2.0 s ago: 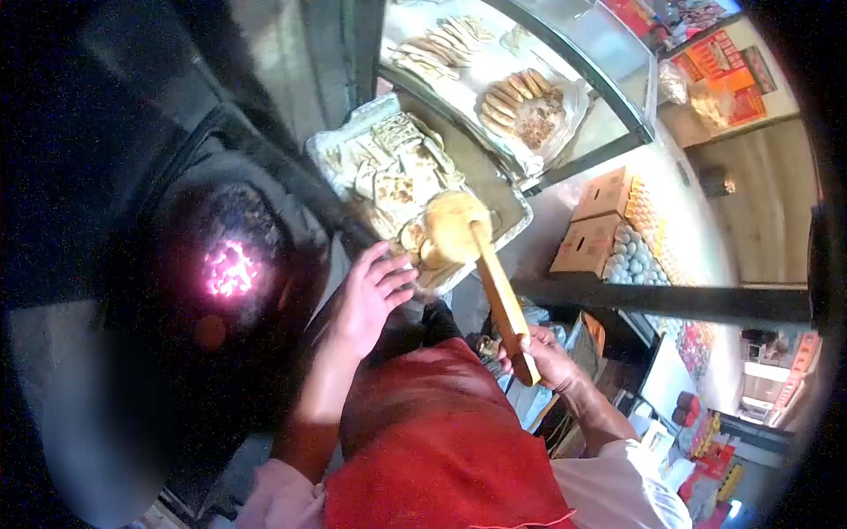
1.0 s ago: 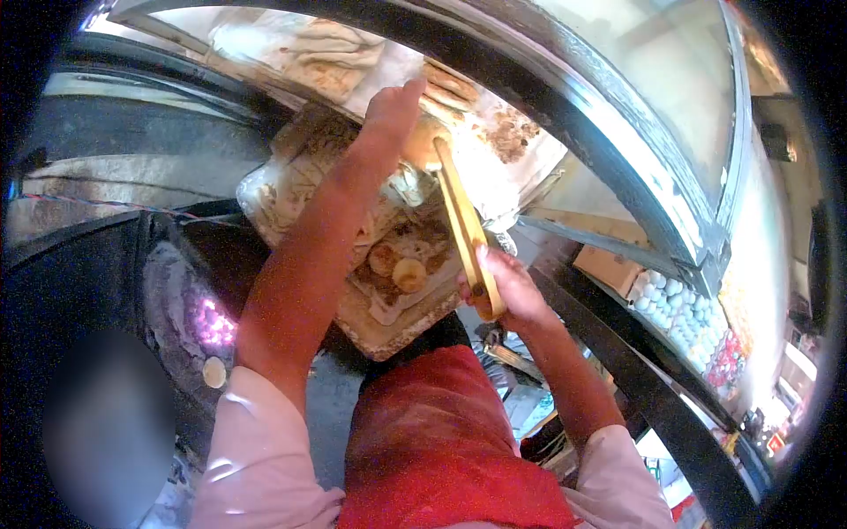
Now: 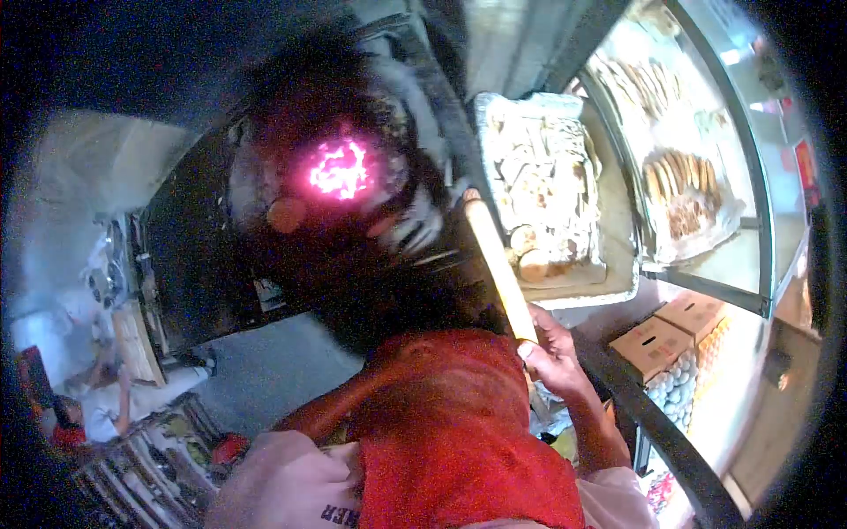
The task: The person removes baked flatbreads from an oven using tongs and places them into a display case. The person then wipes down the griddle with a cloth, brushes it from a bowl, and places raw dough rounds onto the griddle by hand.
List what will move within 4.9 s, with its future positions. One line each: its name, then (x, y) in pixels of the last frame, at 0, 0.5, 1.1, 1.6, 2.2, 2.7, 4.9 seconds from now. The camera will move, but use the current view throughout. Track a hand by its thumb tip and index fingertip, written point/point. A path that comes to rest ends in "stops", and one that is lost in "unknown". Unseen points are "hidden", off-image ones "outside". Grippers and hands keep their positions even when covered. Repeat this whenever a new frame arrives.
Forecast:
wooden tongs: (503, 278) (411, 247) (375, 223) (334, 260) (404, 372) hidden (437, 404)
round baked flatbread: hidden (371, 225) (369, 220) (319, 236) (325, 243) (325, 243) hidden
black griddle plate: (185, 251) (185, 251) (185, 251) (185, 251) (185, 251) (185, 251) (375, 190)
small brownish rag pad: hidden hidden hidden hidden hidden (157, 319) (234, 224)
left hand: (430, 360)/(431, 348) (328, 388)/(332, 382) (329, 382)/(335, 380) (313, 384)/(319, 381) (327, 388)/(328, 386) (279, 386)/(285, 390) (224, 217)/(239, 220)
right hand: (519, 346)/(518, 310) (433, 285)/(442, 261) (380, 235)/(373, 217) (333, 283)/(330, 252) (400, 412)/(425, 393) (445, 453)/(453, 451) (430, 420)/(426, 422)

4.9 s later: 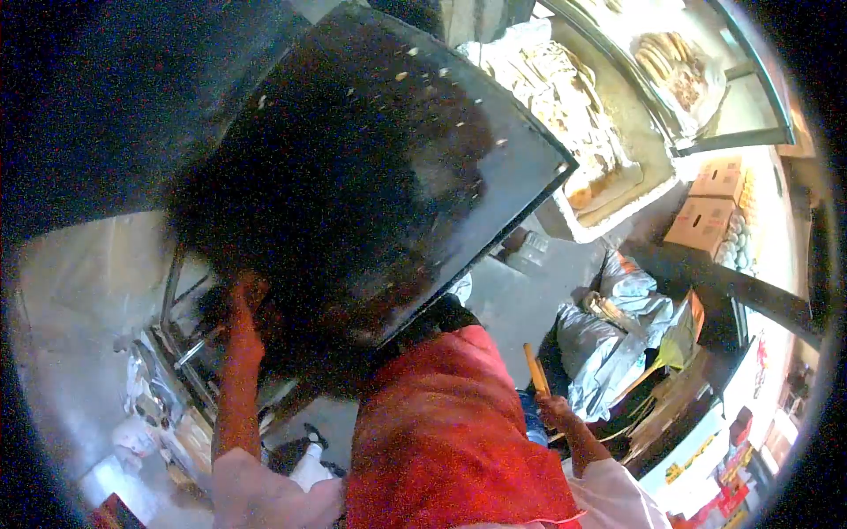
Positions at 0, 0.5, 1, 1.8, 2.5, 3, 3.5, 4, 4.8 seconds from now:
wooden tongs: (537, 376) (508, 347) (372, 426) (282, 427) (270, 423) stops
black griddle plate: (397, 179) (346, 174) stops
small brownish rag pad: (251, 284) (264, 297) stops
beige wiping cloth: hidden hidden (273, 303) (273, 303) (273, 303) (273, 303) (273, 261) (230, 419) (332, 472)
left hand: (237, 282)/(255, 279) (280, 373)/(272, 359) (366, 481)/(366, 476) (374, 501)/(377, 495) (262, 416)/(254, 406) (254, 418)/(248, 410) (263, 409)/(255, 403) (237, 428)/(240, 406) (317, 467)/(313, 458)
right hand: (540, 394)/(537, 399) (508, 386)/(504, 385) (358, 473)/(371, 459) (264, 461)/(278, 462) (262, 365)/(270, 348) (267, 263)/(268, 248) (291, 262)/(295, 250) (252, 394)/(246, 392) (360, 466)/(355, 456)

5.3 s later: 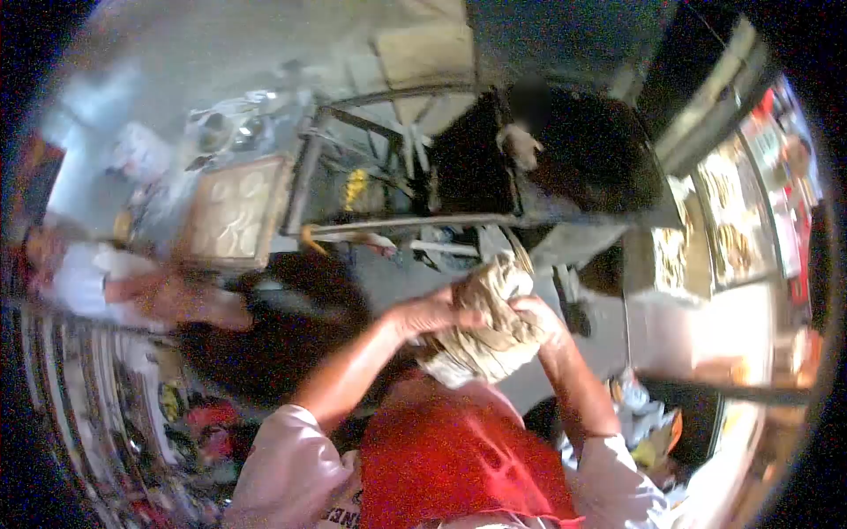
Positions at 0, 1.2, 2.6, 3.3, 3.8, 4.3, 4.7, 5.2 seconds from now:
beige wiping cloth: (487, 324) (470, 283) (474, 287) (532, 187) (583, 157) (638, 148) (621, 112) (544, 104)
left hand: (484, 319)/(500, 272) (458, 282)/(461, 267) (476, 295)/(482, 286) (526, 181)/(531, 196) (518, 144)/(505, 123) (523, 135)/(505, 119) (523, 139)/(503, 118) (534, 149)/(519, 127)
right hand: (507, 301)/(489, 294) (497, 262)/(506, 246) (478, 266)/(482, 236) (526, 215)/(542, 190) (576, 184)/(580, 165) (635, 164)/(642, 163) (620, 134)/(627, 125) (561, 119)/(563, 112)

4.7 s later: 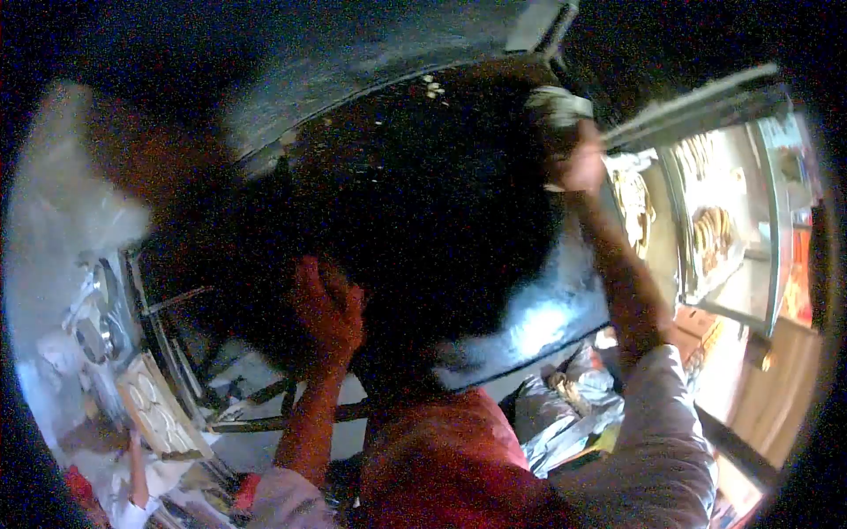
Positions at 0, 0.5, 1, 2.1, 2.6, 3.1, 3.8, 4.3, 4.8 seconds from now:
beige wiping cloth: (559, 119) (398, 127) (364, 99) (536, 61) (588, 122) (462, 122) (472, 313) (466, 246) (463, 122)
left hand: (357, 288)/(310, 261) (385, 283)/(344, 252) (380, 273)/(338, 246) (376, 272)/(332, 249) (381, 273)/(333, 245) (372, 275)/(322, 247) (361, 271)/(325, 243) (359, 270)/(326, 247) (354, 269)/(325, 247)
right hand: (553, 146)/(568, 123) (436, 123)/(438, 109) (397, 93)/(394, 74) (521, 76)/(533, 73) (584, 125)/(578, 108) (474, 146)/(479, 125) (480, 345)/(473, 327) (481, 293)/(483, 257) (463, 154)/(456, 137)

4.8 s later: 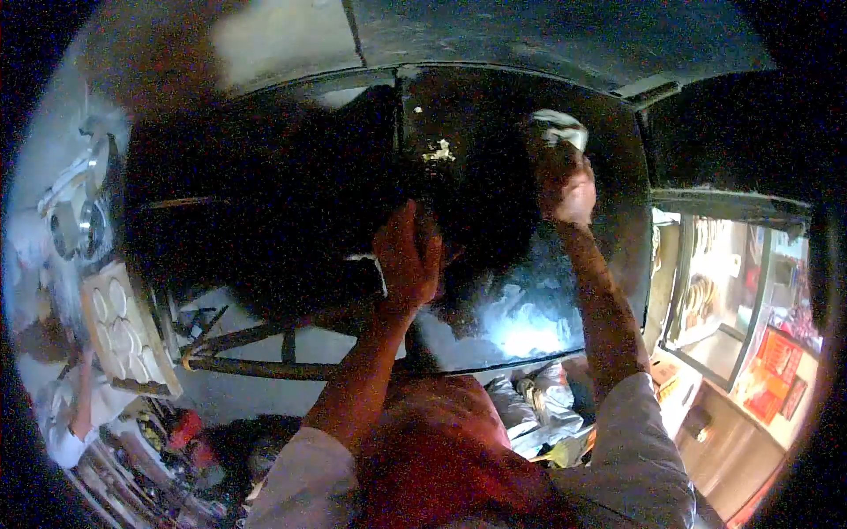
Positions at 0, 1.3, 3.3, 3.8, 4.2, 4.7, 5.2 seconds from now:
beige wiping cloth: (556, 139) (516, 320) (507, 272) (387, 139) (484, 100) (480, 267) (406, 335)
small steel bowl: hidden (50, 287) (109, 219) (348, 197) (343, 205) (371, 279) (355, 307)
left hand: (434, 235)/(411, 204) (280, 420)/(270, 406) (121, 243)/(130, 234) (351, 213)/(337, 188) (346, 217)/(329, 185) (357, 287)/(344, 259) (331, 312)/(332, 291)
right hand: (547, 165)/(543, 148) (528, 336)/(525, 316) (511, 307)/(540, 287) (409, 181)/(414, 156) (486, 126)/(493, 105) (463, 324)/(466, 297) (405, 385)/(420, 354)

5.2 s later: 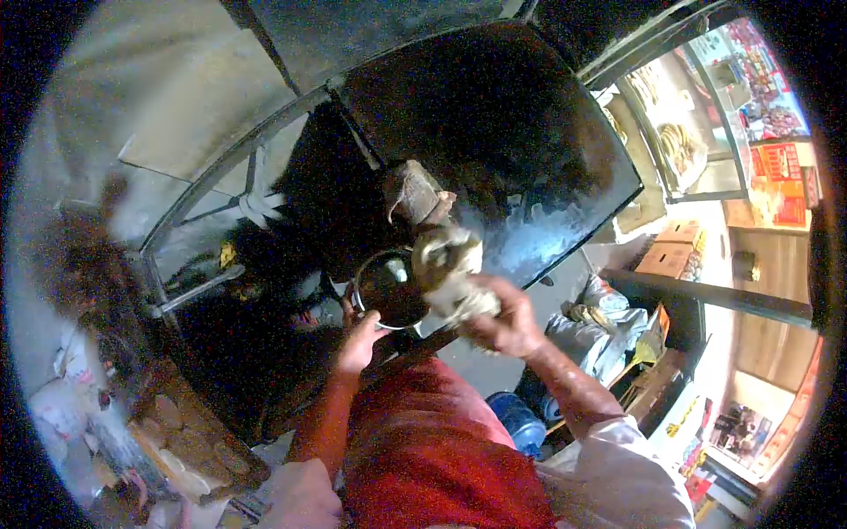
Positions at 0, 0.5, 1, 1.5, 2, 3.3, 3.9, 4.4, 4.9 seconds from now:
beige wiping cloth: (450, 271) (426, 306) (371, 299) (336, 411) (308, 407) hidden hidden hidden hidden
small steel bowl: (393, 288) (346, 305) (137, 424) (107, 422) (118, 399) (103, 429) (112, 406) (114, 426) (113, 427)
left hand: (374, 314)/(365, 298) (344, 336)/(318, 312) (170, 433)/(164, 410) (126, 432)/(115, 430) (137, 422)/(128, 418) (121, 405)/(119, 399) (124, 415)/(129, 413) (124, 430)/(127, 428) (131, 368)/(130, 361)
right hand: (474, 318)/(471, 281) (451, 343)/(441, 309) (380, 299)/(377, 277) (340, 414)/(341, 389) (327, 427)/(330, 398) (369, 434)/(369, 416) (375, 445)/(377, 430) (356, 445)/(356, 432) (351, 472)/(357, 462)

